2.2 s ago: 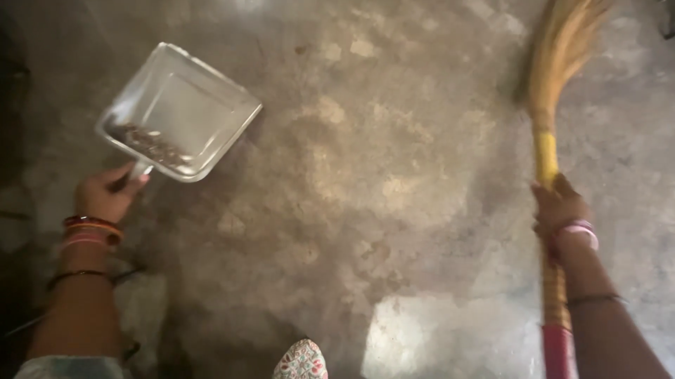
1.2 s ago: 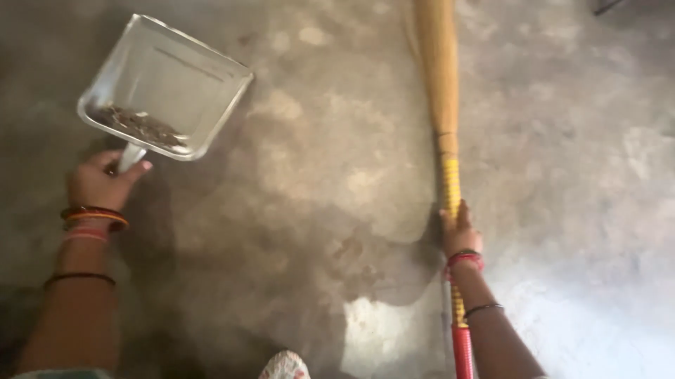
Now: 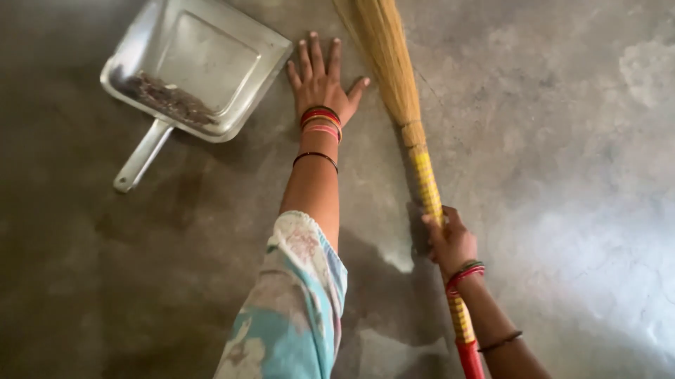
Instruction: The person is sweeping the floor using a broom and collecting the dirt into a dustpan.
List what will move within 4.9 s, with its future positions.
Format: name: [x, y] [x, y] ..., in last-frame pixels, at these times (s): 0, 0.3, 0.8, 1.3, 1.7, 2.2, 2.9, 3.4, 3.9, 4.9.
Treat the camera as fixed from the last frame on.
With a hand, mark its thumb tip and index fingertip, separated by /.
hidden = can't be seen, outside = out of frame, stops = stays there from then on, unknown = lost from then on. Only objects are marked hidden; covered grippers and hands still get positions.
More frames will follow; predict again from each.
grass broom with yellow and red handle: [418, 147] [434, 38] [452, 6] outside outside outside outside outside outside outside
left hand: [367, 82]/[335, 40] [364, 78]/[331, 41] [361, 72]/[325, 44] [359, 72]/[324, 46] [360, 74]/[326, 48] [358, 71]/[325, 44] [358, 70]/[332, 48] outside outside outside
right hand: [426, 214]/[437, 207] [449, 82]/[468, 70] [457, 100]/[469, 62] outside outside outside outside outside outside outside

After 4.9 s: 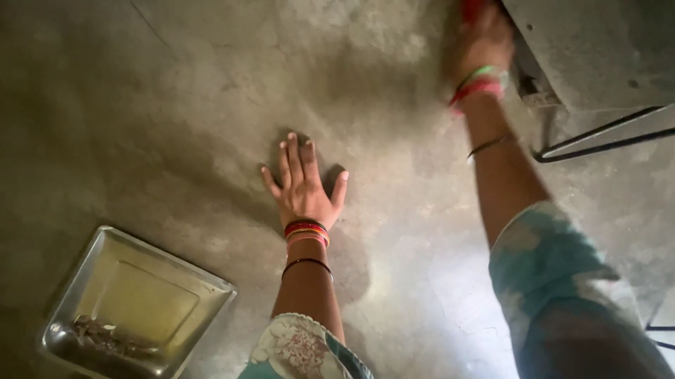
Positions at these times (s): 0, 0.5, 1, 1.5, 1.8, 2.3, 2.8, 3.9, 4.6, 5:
right hand: [464, 29]/[489, 7] [477, 8]/outside [466, 36]/[490, 23] [468, 18]/[502, 3] [459, 35]/[500, 20] [363, 178]/[390, 152] [365, 178]/[388, 151] [361, 177]/[387, 150] stops

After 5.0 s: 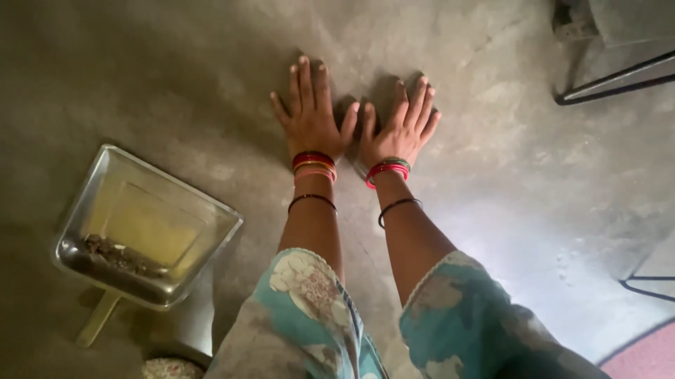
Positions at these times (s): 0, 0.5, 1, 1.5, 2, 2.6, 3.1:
steel dustpan: [146, 228] [146, 228] [146, 228] [146, 228] [146, 228] [167, 207] [260, 234]
left hand: [354, 103]/[320, 63] [352, 105]/[321, 67] [329, 153]/[321, 105] [277, 251]/[284, 218] [167, 303]/[140, 268] [133, 304]/[112, 308] [189, 317]/[165, 312]
right hand: [369, 107]/[403, 81] [369, 108]/[405, 84] [368, 111]/[407, 92] [285, 245]/[306, 198] [275, 248]/[311, 192] [291, 237]/[315, 179] [282, 302]/[353, 282]

